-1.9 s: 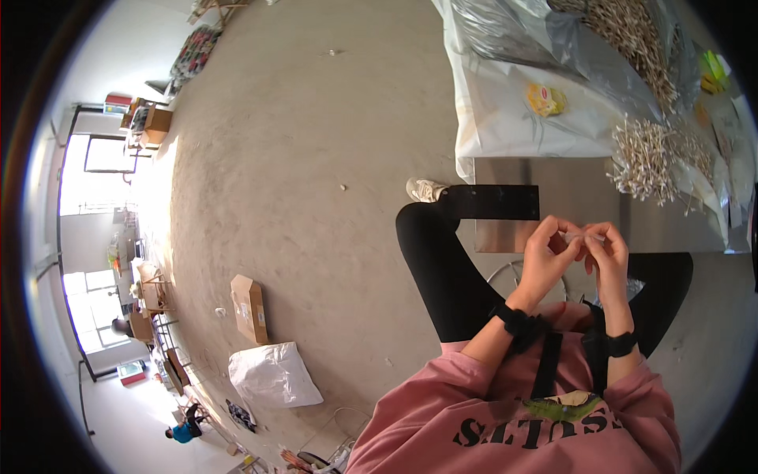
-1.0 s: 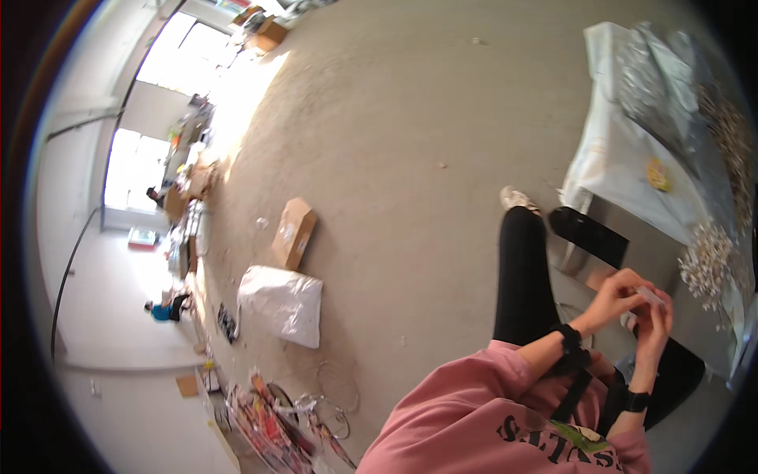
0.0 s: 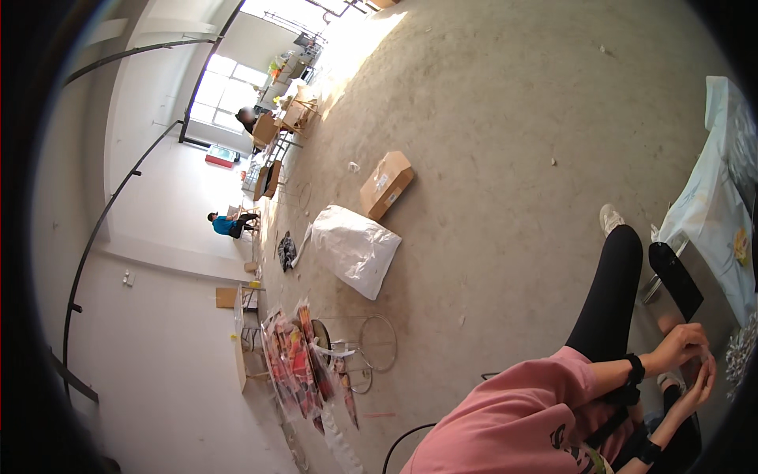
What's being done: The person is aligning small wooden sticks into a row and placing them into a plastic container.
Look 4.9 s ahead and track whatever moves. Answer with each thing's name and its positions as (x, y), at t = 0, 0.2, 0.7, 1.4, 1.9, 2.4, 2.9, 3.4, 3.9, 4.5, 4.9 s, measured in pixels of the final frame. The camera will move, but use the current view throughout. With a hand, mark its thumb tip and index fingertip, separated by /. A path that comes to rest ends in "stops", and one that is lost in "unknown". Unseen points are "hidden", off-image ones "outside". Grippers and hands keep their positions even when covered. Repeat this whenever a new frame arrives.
cotton swab packet with yellow label: (703, 359) (702, 359) (701, 361) (700, 371) (700, 373) (701, 382) (701, 383) (697, 365) (690, 373) (702, 383) (691, 379)
left hand: (696, 353)/(700, 352) (695, 355)/(699, 352) (695, 354)/(699, 350) (696, 367)/(695, 360) (695, 370)/(694, 362) (692, 374)/(693, 366) (691, 373)/(693, 367) (688, 354)/(691, 349) (683, 369)/(686, 362) (683, 369)/(683, 363) (685, 372)/(692, 362)
right hand: (707, 368)/(709, 357) (706, 369)/(709, 357) (704, 370)/(707, 358) (706, 375)/(706, 366) (704, 376)/(704, 369) (709, 388)/(708, 382) (711, 393)/(711, 386) (706, 376)/(708, 367) (697, 376)/(697, 375) (707, 387)/(708, 384) (699, 382)/(695, 378)

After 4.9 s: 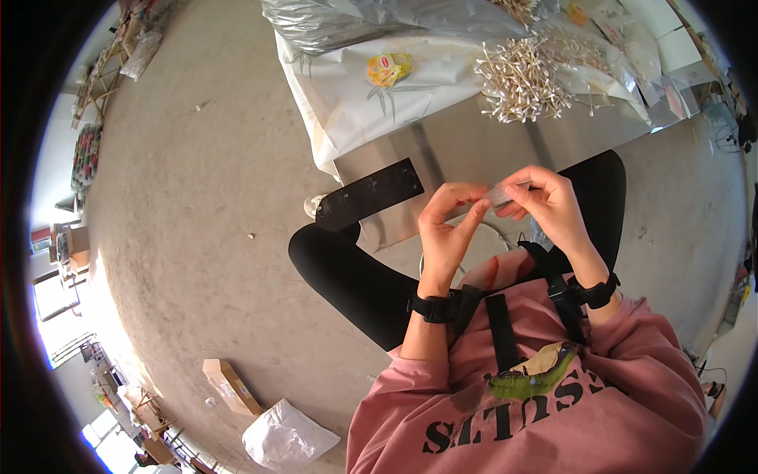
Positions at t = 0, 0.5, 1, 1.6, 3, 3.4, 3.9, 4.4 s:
cotton swab packet with yellow label: (500, 196) (484, 192) (480, 195) (480, 187) (518, 196) (514, 199) (519, 205) (558, 257)
left hand: (487, 204)/(478, 192) (469, 197)/(470, 187) (481, 198)/(469, 192) (472, 194)/(468, 176) (520, 239)/(491, 171) (516, 236)/(493, 174) (506, 219)/(495, 205) (526, 265)/(525, 238)
right hand: (510, 184)/(503, 186) (492, 189)/(486, 182) (488, 191)/(487, 187) (493, 186)/(481, 176) (537, 163)/(529, 173) (528, 171)/(522, 182) (553, 176)/(546, 176) (581, 228)/(584, 227)

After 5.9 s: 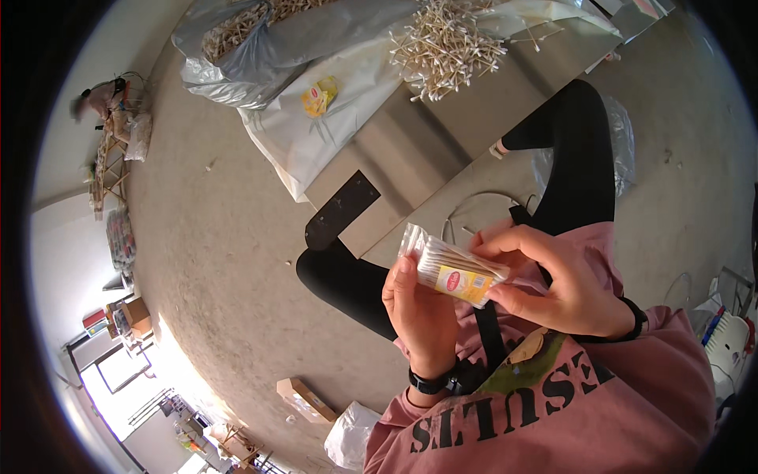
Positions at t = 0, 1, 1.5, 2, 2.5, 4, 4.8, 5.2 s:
cotton swab packet with yellow label: (452, 270) (463, 283) (440, 286) (461, 279) (471, 281) (475, 274) (505, 246) (503, 255)
left hand: (397, 264)/(416, 253) (417, 282)/(433, 275) (383, 286)/(402, 268) (418, 287)/(425, 278) (442, 293)/(429, 299) (444, 295)/(435, 288) (511, 279)/(481, 249) (513, 282)/(473, 230)
right hand: (494, 293)/(482, 252) (508, 282)/(501, 258) (498, 295)/(481, 289) (497, 260)/(475, 263) (509, 288)/(491, 268) (512, 262)/(493, 236) (535, 239)/(532, 220) (531, 244)/(517, 230)

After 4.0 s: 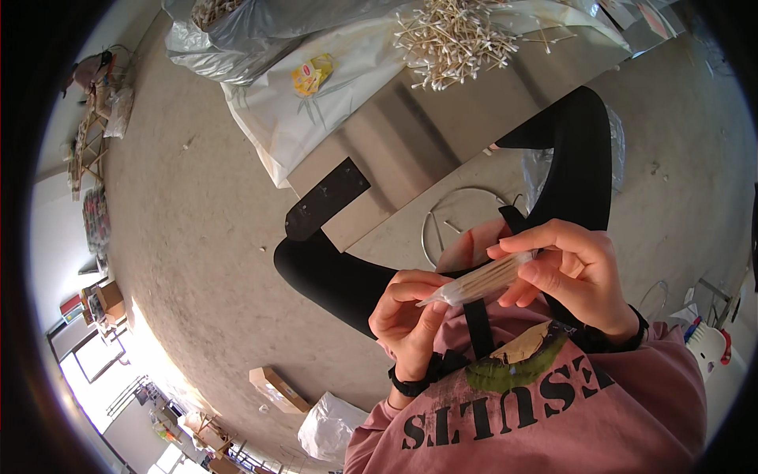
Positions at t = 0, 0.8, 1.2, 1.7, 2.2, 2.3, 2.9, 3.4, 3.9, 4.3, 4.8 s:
cotton swab packet with yellow label: (480, 281) (510, 253) (506, 262) (517, 244) (513, 249) (494, 251) (405, 161) (404, 181) (410, 181) (472, 173) (562, 55)
left hand: (443, 301)/(433, 292) (519, 289)/(491, 257) (519, 292)/(484, 236) (515, 298)/(488, 252) (509, 292)/(500, 255) (501, 284)/(484, 241) (409, 153)/(407, 140) (399, 174)/(397, 165) (403, 160)/(400, 150) (453, 150)/(458, 147) (403, 151)/(414, 162)
right hand: (523, 272)/(504, 243) (548, 250)/(546, 230) (542, 255)/(529, 239) (569, 210)/(552, 213) (553, 224)/(546, 215) (529, 241)/(528, 233) (425, 146)/(419, 136) (423, 156)/(420, 152) (426, 155)/(425, 147) (494, 147)/(493, 145) (587, 59)/(581, 64)

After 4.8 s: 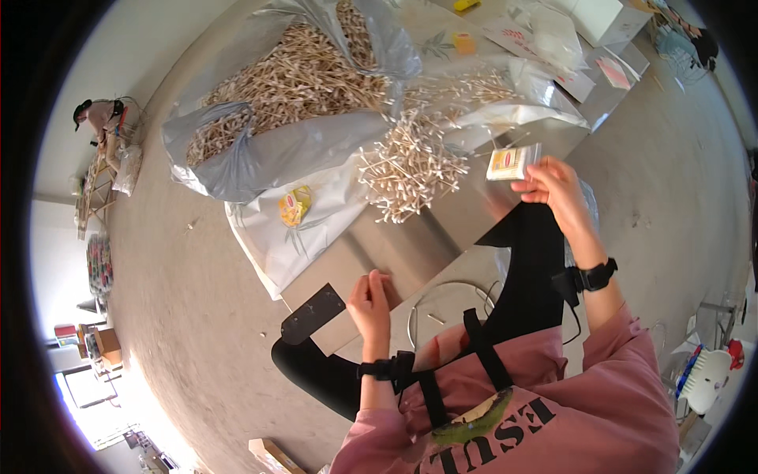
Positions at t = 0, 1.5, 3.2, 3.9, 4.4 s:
cotton swab packet with yellow label: (512, 162) hidden (442, 41) stops
single wooden cotton swab: hidden hidden (442, 214) (603, 204) hidden
left hand: (373, 274)/(384, 281) (389, 263)/(389, 282) (388, 264)/(388, 283) (382, 266)/(383, 285) (378, 268)/(380, 285)
right hand: (532, 165)/(528, 170) (422, 227)/(410, 216) (441, 201)/(446, 200) (600, 206)/(600, 206) (607, 218)/(605, 204)

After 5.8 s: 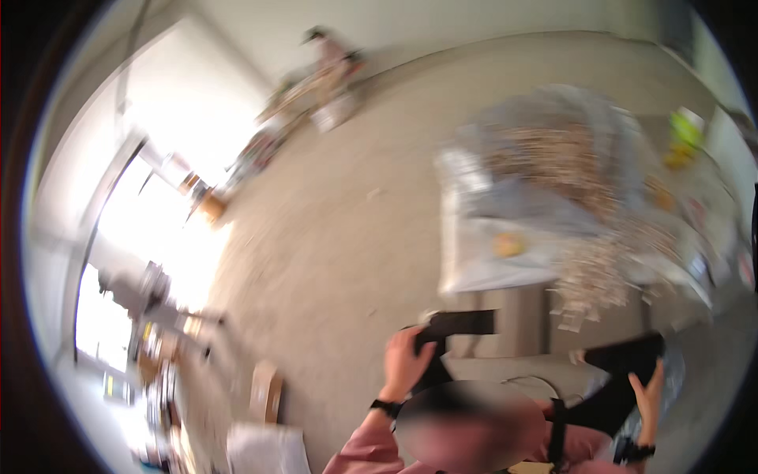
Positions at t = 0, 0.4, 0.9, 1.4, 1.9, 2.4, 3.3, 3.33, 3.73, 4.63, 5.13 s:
small empty clear plastic bag: hidden hidden hidden hidden hidden hidden hidden hidden hidden (695, 254) (523, 377)
left hand: (435, 344)/(426, 330) (444, 366)/(439, 349) (425, 329)/(415, 332) (407, 321)/(395, 316) (406, 329)/(392, 328) (409, 323)/(395, 319) (428, 373)/(415, 375) (437, 381)/(421, 385) (430, 379)/(420, 389) (437, 378)/(428, 388) (508, 394)/(516, 362)
right hand: (635, 381)/(662, 359) (633, 363)/(673, 340) (617, 374)/(657, 347) (601, 368)/(648, 349) (599, 369)/(646, 350) (603, 369)/(651, 350) (659, 347)/(675, 336) (670, 341)/(683, 331) (675, 271)/(680, 260) (699, 263)/(705, 257) (542, 369)/(538, 368)

